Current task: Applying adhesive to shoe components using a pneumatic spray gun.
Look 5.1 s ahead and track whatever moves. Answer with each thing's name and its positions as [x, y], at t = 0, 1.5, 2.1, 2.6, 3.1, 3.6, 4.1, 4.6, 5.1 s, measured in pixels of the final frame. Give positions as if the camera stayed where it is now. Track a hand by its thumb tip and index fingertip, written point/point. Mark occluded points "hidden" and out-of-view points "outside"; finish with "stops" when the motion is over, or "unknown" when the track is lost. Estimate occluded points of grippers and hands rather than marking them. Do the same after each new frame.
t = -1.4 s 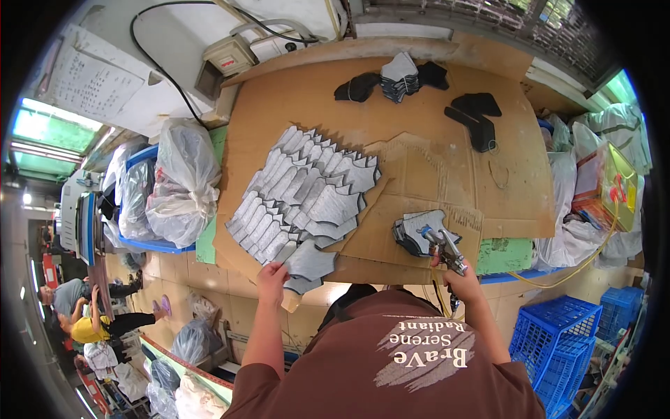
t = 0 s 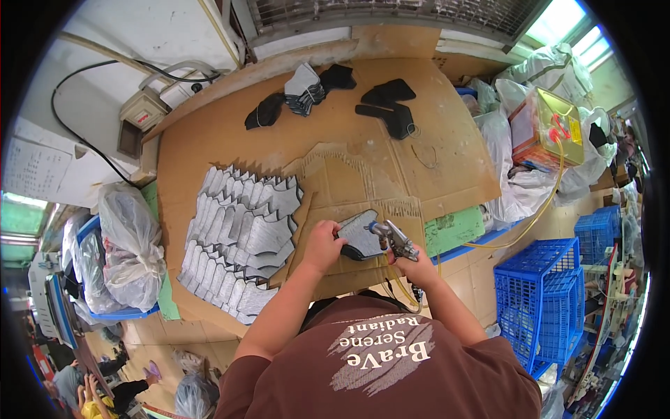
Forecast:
metal spray gun: [396, 240] [394, 243] [391, 244] [386, 248] [379, 251] [392, 247] [405, 243] [393, 247] [388, 248]
grey fabric shoe piece: [359, 231] [201, 202] [200, 234] [200, 234] [200, 234] [200, 234] [200, 234] hidden hidden
grey fabric shoe piece: hidden [361, 231] [361, 231] [362, 231] [367, 230] [363, 232] [354, 232] [211, 242] [207, 242]
left hand: [344, 243]/[337, 232] [184, 218]/[184, 217] [185, 243]/[179, 241] [343, 237]/[341, 229] [339, 238]/[339, 231] [340, 237]/[339, 232] [325, 235]/[325, 235] [194, 257]/[193, 256] [318, 242]/[312, 233]
right hand: [395, 262]/[389, 254] [396, 266]/[385, 254] [392, 268]/[383, 255] [388, 269]/[380, 261] [379, 270]/[376, 265] [389, 266]/[385, 260] [401, 267]/[393, 256] [397, 270]/[384, 259] [388, 271]/[381, 264]

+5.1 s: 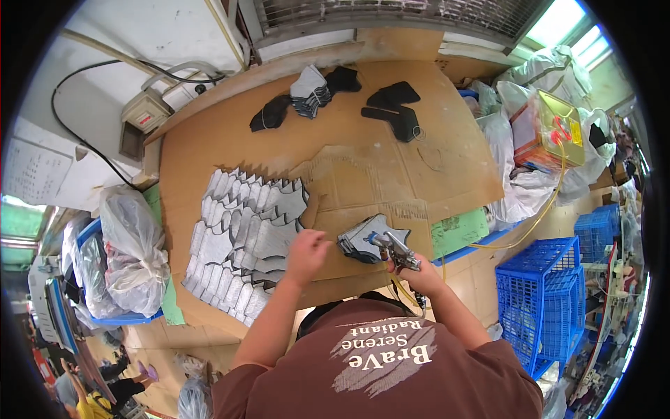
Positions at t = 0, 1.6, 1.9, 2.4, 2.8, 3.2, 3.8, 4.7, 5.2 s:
grey fabric shoe piece: [370, 235] [371, 236] [294, 236] [223, 254] [223, 254] [223, 254] [223, 254] hidden hidden
grey fabric shoe piece: hidden hidden [371, 235] [371, 235] [372, 232] [372, 232] [373, 236] [257, 249] [237, 258]
left hand: [327, 245]/[321, 236] [349, 244]/[346, 239] [269, 246]/[269, 245] [264, 247]/[258, 240] [358, 246]/[352, 230] [357, 247]/[351, 230] [356, 247]/[351, 231] [230, 266]/[230, 262] [348, 248]/[340, 233]
right hand: [398, 273]/[391, 266] [399, 276]/[394, 266] [410, 271]/[401, 257] [397, 274]/[391, 267] [392, 267]/[388, 262] [391, 266]/[387, 261] [404, 263]/[401, 254] [407, 268]/[396, 259] [393, 269]/[388, 264]

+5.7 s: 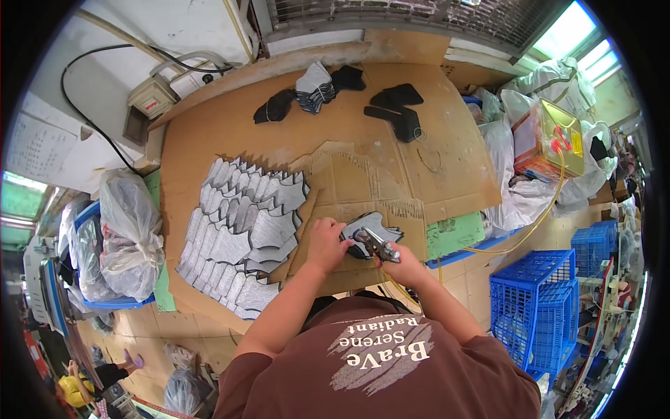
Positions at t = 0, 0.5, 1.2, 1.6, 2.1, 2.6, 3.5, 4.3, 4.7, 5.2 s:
metal spray gun: [377, 245] [399, 237] [383, 250] [378, 247] [381, 244] [402, 234] [379, 247] [395, 238] [398, 239] [380, 246]
grey fabric shoe piece: [367, 228] [366, 233] [247, 249] [241, 254] [241, 254] [241, 254] hidden hidden hidden hidden
grey fabric shoe piece: hidden hidden [368, 230] [366, 229] [368, 229] [366, 233] [255, 258] [255, 258] [255, 258] hidden
grey fabric shoe piece: hidden hidden hidden hidden hidden hidden [365, 231] [363, 235] [355, 235] [275, 228]
left hand: [349, 246]/[344, 228] [348, 245]/[343, 229] [225, 263]/[224, 260] [340, 242]/[333, 229] [348, 244]/[343, 232] [346, 242]/[341, 232] [347, 248]/[339, 233] [348, 248]/[341, 235] [327, 244]/[325, 240] [277, 263]/[268, 254]
right hand: [381, 264]/[378, 261] [400, 259]/[395, 252] [388, 269]/[382, 264] [382, 267]/[377, 261] [383, 262]/[378, 256] [401, 254]/[394, 244] [385, 267]/[379, 262] [397, 259]/[390, 250] [400, 263]/[392, 253] [386, 266]/[380, 261]

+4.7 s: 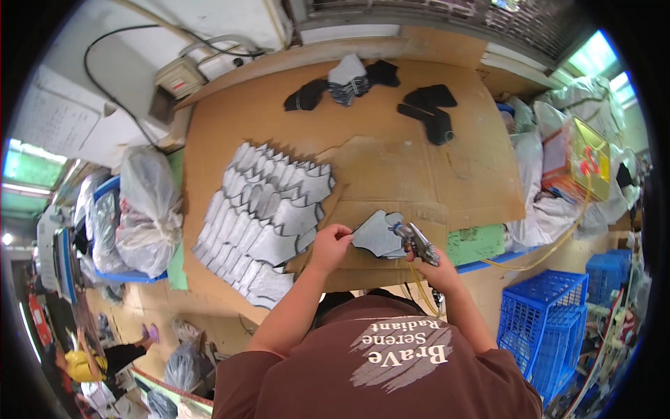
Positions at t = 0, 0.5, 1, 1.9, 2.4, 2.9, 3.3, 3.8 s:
metal spray gun: [419, 243] [401, 248] [396, 245] [421, 243] [402, 247] [410, 249] [407, 248] [404, 248]
grey fabric shoe piece: [377, 234] [296, 218] stops
grey fabric shoe piece: hidden [382, 230] [385, 228] [380, 230] [292, 262] [293, 263] [283, 257] [283, 257]
grey fabric shoe piece: hidden hidden hidden hidden [383, 231] [383, 231] [383, 231] [208, 248]
left hand: [348, 239]/[345, 235] [295, 252]/[287, 243] [366, 242]/[362, 226] [352, 232]/[351, 228] [266, 272]/[265, 268] [283, 276]/[277, 272] [298, 277]/[300, 280] [220, 264]/[220, 266]
right hand: [418, 267]/[411, 256] [403, 268]/[399, 263] [398, 264]/[394, 258] [418, 265]/[411, 254] [403, 267]/[399, 263] [412, 272]/[404, 260] stops

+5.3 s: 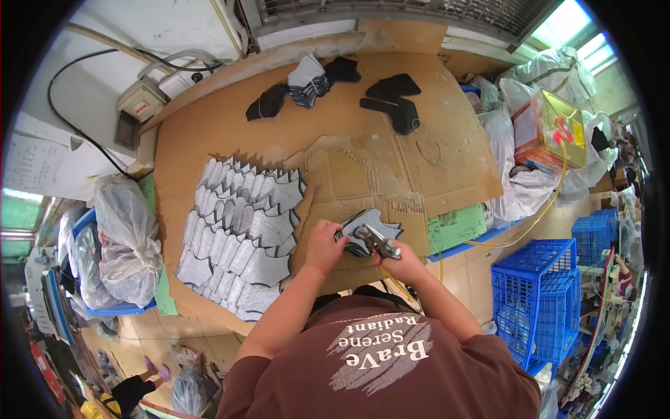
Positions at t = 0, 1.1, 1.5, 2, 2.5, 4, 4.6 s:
metal spray gun: [378, 242] [386, 239] [381, 243] [378, 244] [398, 230] [393, 232] [390, 242]
grey fabric shoe piece: [366, 225] [230, 255] [203, 271] [202, 273] [202, 273] hidden hidden
grey fabric shoe piece: hidden [360, 228] [360, 228] [364, 226] [361, 229] [213, 269] [213, 269]
grey fabric shoe piece: hidden hidden hidden hidden hidden [358, 232] [260, 264]
left hand: [346, 241]/[340, 230] [212, 278]/[211, 275] [193, 279]/[188, 278] [345, 247]/[335, 230] [343, 242]/[336, 232] [342, 241]/[335, 233] [227, 280]/[227, 277]
right hand: [380, 262]/[376, 255] [392, 261]/[380, 251] [384, 263]/[377, 256] [381, 263]/[375, 258] [399, 252]/[391, 243] [394, 252]/[387, 246] [394, 264]/[383, 255]

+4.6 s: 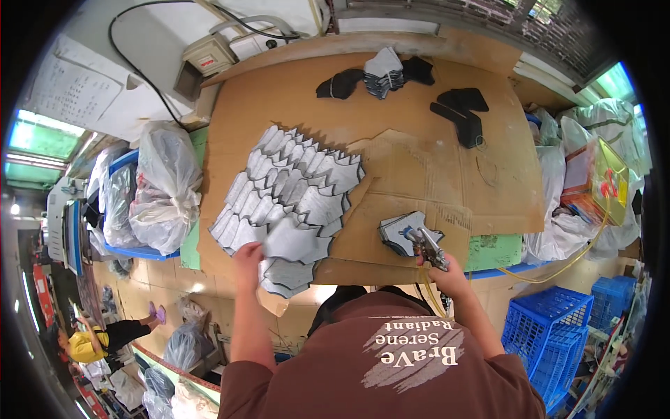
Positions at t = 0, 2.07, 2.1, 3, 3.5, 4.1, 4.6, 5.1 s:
metal spray gun: [430, 249] [423, 249] [424, 248] [424, 248] [419, 250] [410, 252] [415, 249] [432, 242]
grey fabric shoe piece: [296, 241] [270, 251] [270, 251] [270, 251] hidden hidden hidden hidden
grey fabric shoe piece: [405, 230] [405, 230] [405, 230] [394, 233] [276, 258] stops
left hand: [260, 249]/[259, 245] [332, 239]/[329, 230] [343, 238]/[339, 229] [369, 236]/[368, 233] [254, 264]/[251, 262] [366, 236]/[367, 235] [366, 235]/[367, 233] [361, 235]/[361, 232]
right hand: [428, 271]/[421, 260] [421, 268]/[418, 262] [422, 267]/[419, 261] [426, 271]/[416, 254] [419, 270]/[414, 261] [413, 274]/[408, 268] [414, 269]/[410, 263] [428, 264]/[423, 250]

